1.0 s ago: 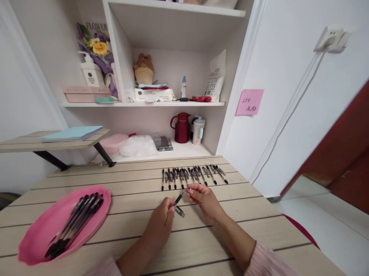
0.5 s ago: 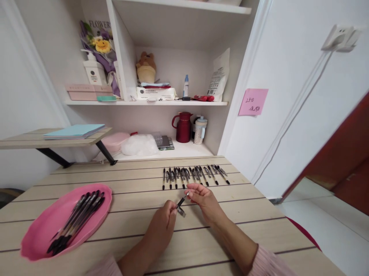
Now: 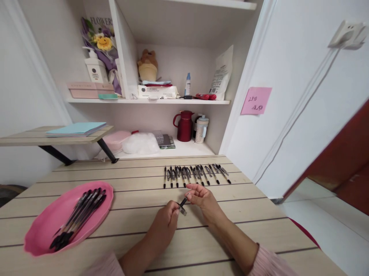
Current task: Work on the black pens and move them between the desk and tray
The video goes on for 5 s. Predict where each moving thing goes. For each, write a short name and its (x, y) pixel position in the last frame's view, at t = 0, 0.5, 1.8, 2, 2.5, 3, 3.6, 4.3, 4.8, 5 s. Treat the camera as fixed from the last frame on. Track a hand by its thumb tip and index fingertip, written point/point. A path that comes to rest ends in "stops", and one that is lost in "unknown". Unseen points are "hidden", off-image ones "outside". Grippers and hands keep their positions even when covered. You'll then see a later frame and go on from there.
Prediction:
clear pen cap with black clip: (183, 211) (183, 211) (183, 211) (183, 211) (183, 211) (183, 211) (189, 194) (189, 193) (185, 198) (184, 199)
right hand: (188, 196)/(187, 188) (189, 196)/(184, 193) (190, 193)/(187, 198) (189, 196)/(187, 196) (188, 198)/(187, 200) (184, 201)/(184, 197) (190, 192)/(191, 196) (188, 193)/(188, 190) (184, 200)/(183, 197) (182, 202)/(182, 198)

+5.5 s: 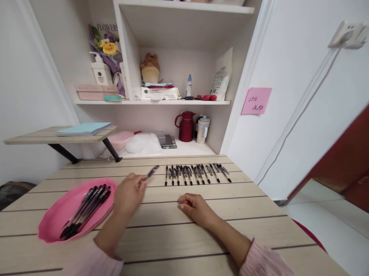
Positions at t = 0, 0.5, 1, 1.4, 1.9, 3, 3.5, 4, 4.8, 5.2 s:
black pen: (147, 176) (92, 197) hidden hidden hidden hidden hidden hidden hidden hidden
black pen: (224, 174) (224, 174) (224, 174) (226, 172) (223, 167) (192, 199) (192, 200) (189, 203) stops
left hand: (144, 182)/(144, 182) (88, 199)/(86, 207) (155, 189)/(156, 186) (198, 210)/(202, 213) (199, 209)/(201, 209) (192, 197)/(197, 204) (192, 199)/(196, 201) (188, 205)/(192, 208) (189, 208)/(193, 210) (187, 205)/(193, 207)
right hand: (180, 207)/(181, 207) (181, 211)/(180, 211) (182, 206)/(180, 207) (228, 176)/(230, 175) (226, 174)/(226, 177) (230, 173)/(230, 174) (208, 181)/(208, 180) (201, 190)/(200, 180) (198, 193)/(197, 184) (200, 189)/(196, 188)

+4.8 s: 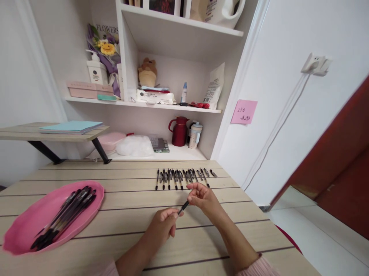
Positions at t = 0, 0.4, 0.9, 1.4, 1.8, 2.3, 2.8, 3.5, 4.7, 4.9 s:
black pen: (180, 212) (179, 209) (178, 209) (179, 212) (179, 214) (180, 211) (180, 211) (180, 211) (177, 200) (177, 199)
left hand: (179, 213)/(183, 216) (178, 210)/(183, 212) (177, 210)/(183, 212) (177, 210)/(185, 213) (178, 212)/(187, 216) (179, 211)/(185, 215) (179, 211)/(184, 215) (178, 210)/(184, 215) (173, 203)/(178, 207) (174, 202)/(178, 207)
right hand: (188, 198)/(188, 188) (191, 194)/(187, 192) (190, 194)/(186, 194) (190, 195)/(186, 195) (190, 197)/(188, 197) (190, 197)/(190, 197) (192, 195)/(187, 195) (190, 199)/(188, 196) (214, 174)/(213, 173) unknown

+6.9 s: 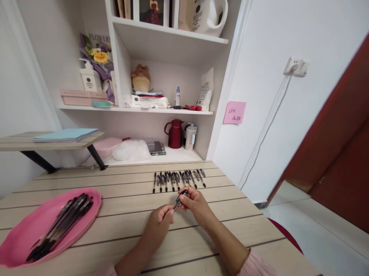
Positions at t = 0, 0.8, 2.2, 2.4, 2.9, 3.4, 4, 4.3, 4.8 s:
black pen: (177, 204) (173, 206) (79, 207) hidden hidden hidden hidden hidden hidden
black pen: (201, 179) (201, 179) (201, 179) (201, 179) (201, 176) (173, 205) (176, 205) (178, 206) (187, 206)
left hand: (174, 211)/(178, 211) (172, 214)/(173, 212) (87, 199)/(86, 200) (140, 201)/(143, 197) (183, 218)/(186, 217) (177, 201)/(178, 207) (178, 202)/(181, 211) (181, 204)/(184, 213) (189, 213)/(191, 222)
right hand: (180, 197)/(180, 194) (178, 201)/(178, 199) (181, 198)/(182, 203) (196, 189)/(196, 191) (205, 181)/(204, 183) (187, 201)/(190, 205) (206, 177)/(207, 172) (208, 181)/(207, 179) (195, 184)/(194, 184)

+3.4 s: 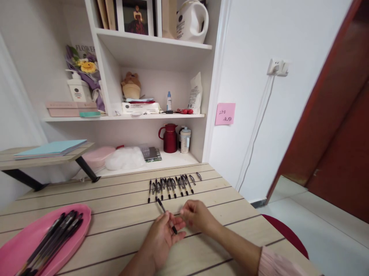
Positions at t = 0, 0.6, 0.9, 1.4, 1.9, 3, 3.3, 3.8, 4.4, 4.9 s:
black pen: (167, 216) (168, 213) (170, 215) (181, 216) (183, 216) (181, 217) stops
left hand: (172, 211)/(173, 217) (173, 211)/(176, 221) (175, 214)/(180, 223) (184, 223)/(187, 232) (185, 223)/(187, 232) (185, 226)/(187, 232) stops
right hand: (182, 209)/(186, 213) (202, 181)/(203, 176) (204, 185)/(203, 183) (189, 191)/(188, 190) (188, 195)/(189, 197) (188, 197)/(185, 196) (189, 195)/(186, 197) (191, 193)/(186, 197) (188, 198)/(191, 201) (188, 199)/(189, 201)

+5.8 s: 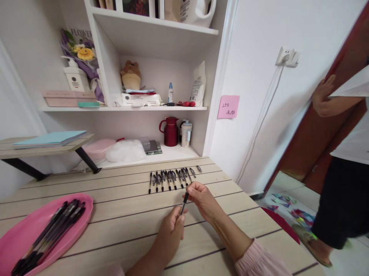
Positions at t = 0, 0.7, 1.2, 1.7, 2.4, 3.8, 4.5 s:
left hand: (185, 215)/(187, 217) (182, 211)/(185, 211) stops
right hand: (188, 190)/(191, 194) (188, 193)/(183, 191) (188, 193)/(187, 191) (187, 195)/(188, 195) (190, 191)/(189, 189) (186, 194)/(187, 196) (186, 197)/(187, 198)

